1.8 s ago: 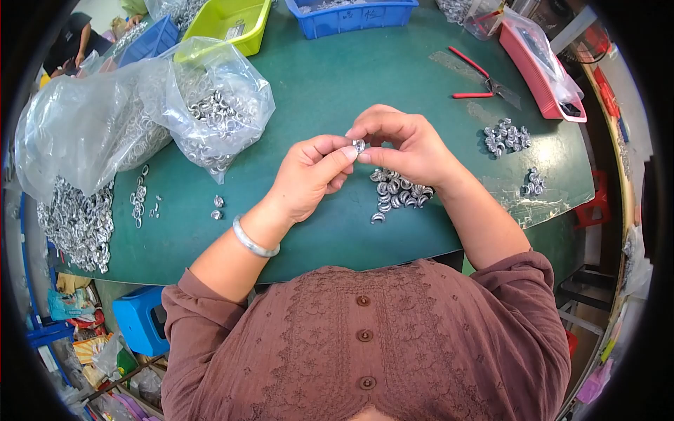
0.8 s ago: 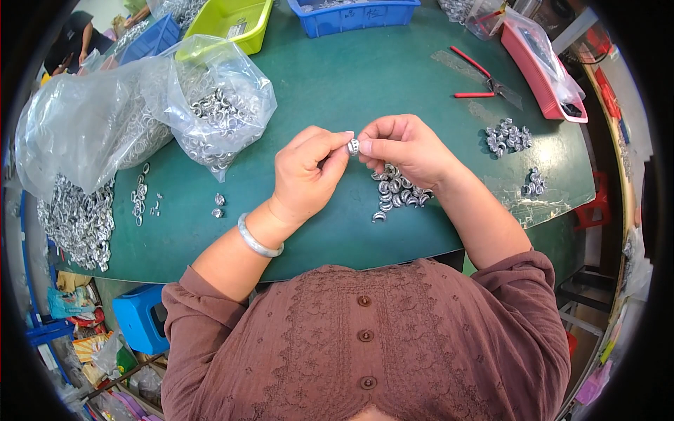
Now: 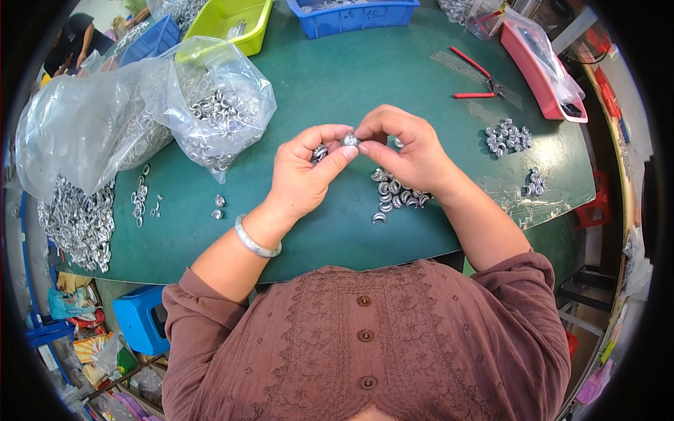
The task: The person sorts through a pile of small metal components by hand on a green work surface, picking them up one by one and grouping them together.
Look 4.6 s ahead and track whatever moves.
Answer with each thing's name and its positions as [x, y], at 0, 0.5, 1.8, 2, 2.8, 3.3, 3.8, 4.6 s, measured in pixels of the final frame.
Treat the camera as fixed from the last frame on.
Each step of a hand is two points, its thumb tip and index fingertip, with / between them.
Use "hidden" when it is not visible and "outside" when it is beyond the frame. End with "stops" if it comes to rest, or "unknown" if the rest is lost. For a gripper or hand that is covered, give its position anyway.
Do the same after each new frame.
handful of small silver metal parts: [319, 154] [327, 165] [331, 179] [330, 180] [337, 174] [335, 177] [329, 177] [330, 166]
small curved silver metal part: [351, 140] [331, 135] hidden hidden hidden hidden hidden hidden
small curved silver metal part: hidden hidden [357, 152] [357, 153] [346, 163] hidden hidden hidden
left hand: [352, 151]/[351, 136] [337, 143]/[337, 129] [353, 154]/[353, 158] [352, 153]/[354, 158] [341, 137]/[360, 158] [342, 136]/[360, 159] [347, 144]/[357, 152] [353, 160]/[353, 140]
right hand: [364, 145]/[365, 138] [384, 132]/[380, 127] [367, 153]/[361, 146] [365, 150]/[360, 146] [364, 164]/[353, 153] [366, 156]/[363, 150] [370, 135]/[365, 134] [361, 146]/[358, 150]

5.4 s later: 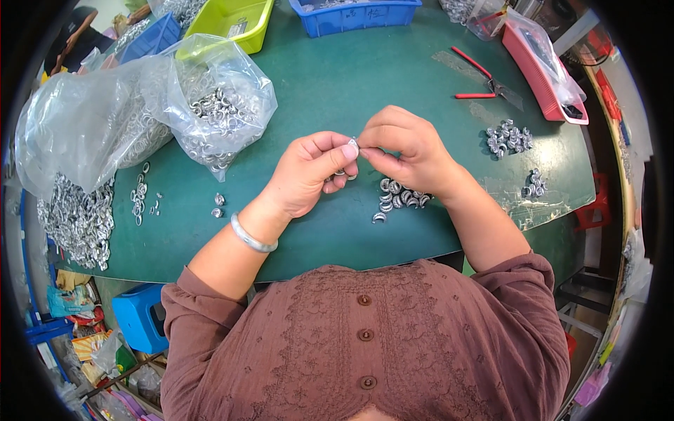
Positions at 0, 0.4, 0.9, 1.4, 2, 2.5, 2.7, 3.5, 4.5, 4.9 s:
handful of small silver metal parts: [333, 176] [324, 155] [316, 150] [326, 177] [328, 181] [325, 164] [324, 158] [320, 157] [267, 78] [241, 41]
small curved silver metal part: [351, 176] [351, 176] [351, 174] [357, 150] [357, 150] [353, 148] [352, 147] [356, 139] hidden hidden
left hand: [350, 148]/[357, 149] [355, 152]/[358, 138] [310, 118]/[328, 128] [350, 150]/[357, 161] [352, 155]/[361, 156] [355, 151]/[362, 156] [356, 156]/[357, 145] [355, 152]/[348, 140] [353, 167]/[361, 142] [260, 46]/[245, 35]
right hand: [368, 152]/[365, 145] [373, 143]/[370, 132] [365, 176]/[358, 167] [366, 155]/[363, 147] [365, 150]/[361, 147] [370, 147]/[365, 142] [372, 145]/[367, 139] [367, 146]/[364, 142] [383, 123]/[381, 114] [408, 128]/[405, 122]

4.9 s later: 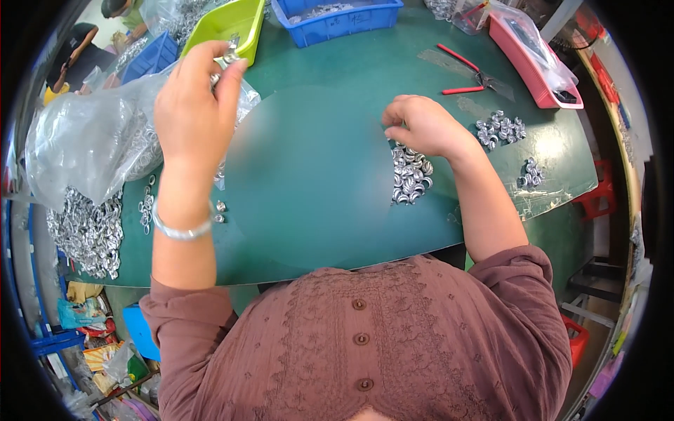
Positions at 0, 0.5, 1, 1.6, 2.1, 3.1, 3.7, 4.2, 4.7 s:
small curved silver metal part: hidden hidden [352, 137] [352, 142] [348, 134] [345, 138] [315, 154] [320, 158] hidden
small curved silver metal part: hidden hidden [312, 99] [312, 99] [312, 99] [312, 99] [318, 99] [397, 136] [390, 128]
left hand: [241, 64]/[227, 55] [301, 117]/[297, 96] [344, 139]/[352, 134] [341, 135]/[351, 133] [350, 146]/[340, 116] [351, 149]/[340, 114] [314, 120]/[320, 123] [329, 127]/[343, 128] [211, 123]/[212, 109]
right hand: [395, 127]/[392, 122] [373, 130]/[372, 126] [361, 134]/[358, 125] [360, 139]/[354, 133] [360, 132]/[357, 132] [364, 125]/[359, 118] [323, 102]/[321, 92] [387, 121]/[376, 113] [399, 138]/[395, 131]

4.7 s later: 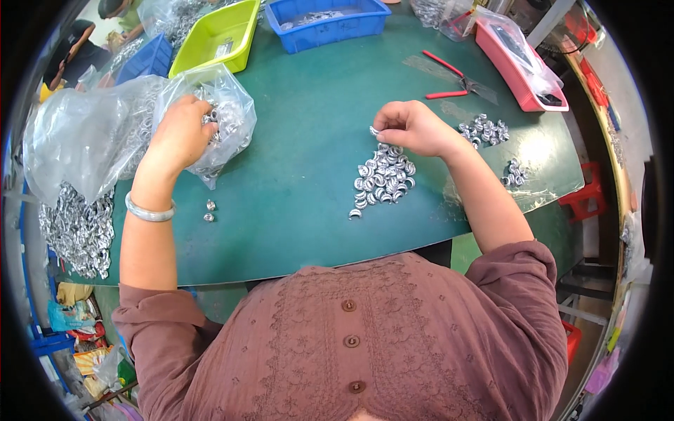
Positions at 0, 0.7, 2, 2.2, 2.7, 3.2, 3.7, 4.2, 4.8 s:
small curved silver metal part: [375, 132] [376, 131] [365, 136] [362, 135] [341, 157] [343, 162] [346, 164] stops
small curved silver metal part: hidden hidden hidden hidden hidden [380, 148] [376, 147] [370, 143] [367, 138]
left hand: [205, 124]/[205, 110] [363, 146]/[374, 120] [352, 129]/[370, 144] [350, 130]/[368, 142] [352, 142]/[359, 141] [357, 145]/[362, 146] [357, 145]/[362, 145] [364, 141]/[375, 151] [360, 139]/[372, 147]
right hand: [384, 141]/[380, 134] [381, 138]/[378, 132] [387, 126]/[377, 121] [394, 130]/[386, 124] [387, 149]/[379, 145] [389, 149]/[391, 146] [385, 143]/[380, 137] [379, 138]/[372, 132] [376, 140]/[368, 134]

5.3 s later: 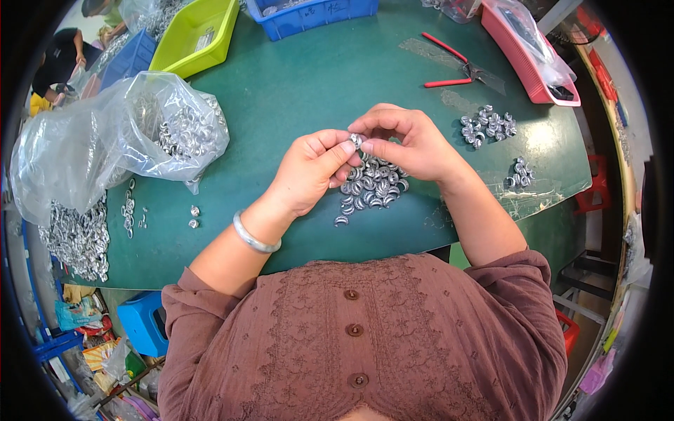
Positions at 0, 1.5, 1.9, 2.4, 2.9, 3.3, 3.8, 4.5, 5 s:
small curved silver metal part: [356, 140] [357, 142] [354, 141] [329, 158] hidden hidden hidden hidden hidden
small curved silver metal part: hidden hidden hidden [390, 148] [390, 148] [390, 135] [372, 151] [362, 143] [364, 146]
small curved silver metal part: hidden hidden hidden hidden [384, 150] [384, 127] [369, 93] stops
left hand: [351, 142]/[360, 144] [352, 155]/[359, 131] [361, 151]/[361, 134] [338, 139]/[344, 130] [346, 143]/[351, 143] [350, 145]/[355, 143] [363, 158]/[364, 149] [355, 147]/[353, 145] [355, 151]/[355, 147]
right hand: [366, 146]/[355, 132] [366, 142]/[365, 143] [368, 146]/[366, 144] [399, 139]/[390, 133] [399, 135]/[397, 133] [396, 130]/[397, 127] [376, 145]/[375, 149] [374, 143]/[365, 134] [371, 145]/[368, 140]

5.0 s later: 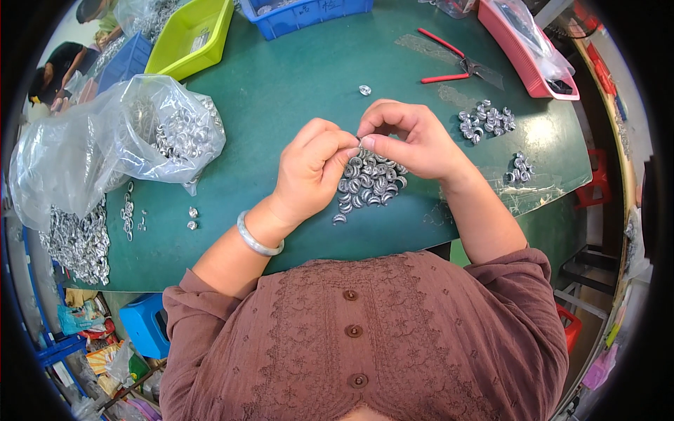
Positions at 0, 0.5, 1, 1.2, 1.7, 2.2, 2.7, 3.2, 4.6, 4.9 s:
small curved silver metal part: [360, 144] [364, 148] [355, 138] [355, 137] [359, 130] [355, 138] [351, 133] [345, 130] hidden hidden
small curved silver metal part: [365, 91] [365, 91] [365, 91] [365, 91] [365, 91] [365, 91] [365, 91] hidden [353, 145] [352, 147]
left hand: [352, 149]/[352, 145] [354, 150]/[352, 149] [349, 135]/[350, 136] [346, 135]/[349, 137] [351, 145]/[355, 117] [348, 141]/[357, 128] [342, 132]/[353, 127] [335, 129]/[348, 129] [346, 137]/[354, 143] [344, 134]/[351, 148]
right hand: [368, 142]/[365, 137] [369, 138]/[364, 141] [366, 151]/[352, 127] [365, 150]/[353, 129] [363, 137]/[353, 129] [363, 130]/[359, 150] [364, 129]/[356, 149] [377, 102]/[361, 85] [365, 144]/[351, 134] [362, 146]/[352, 140]

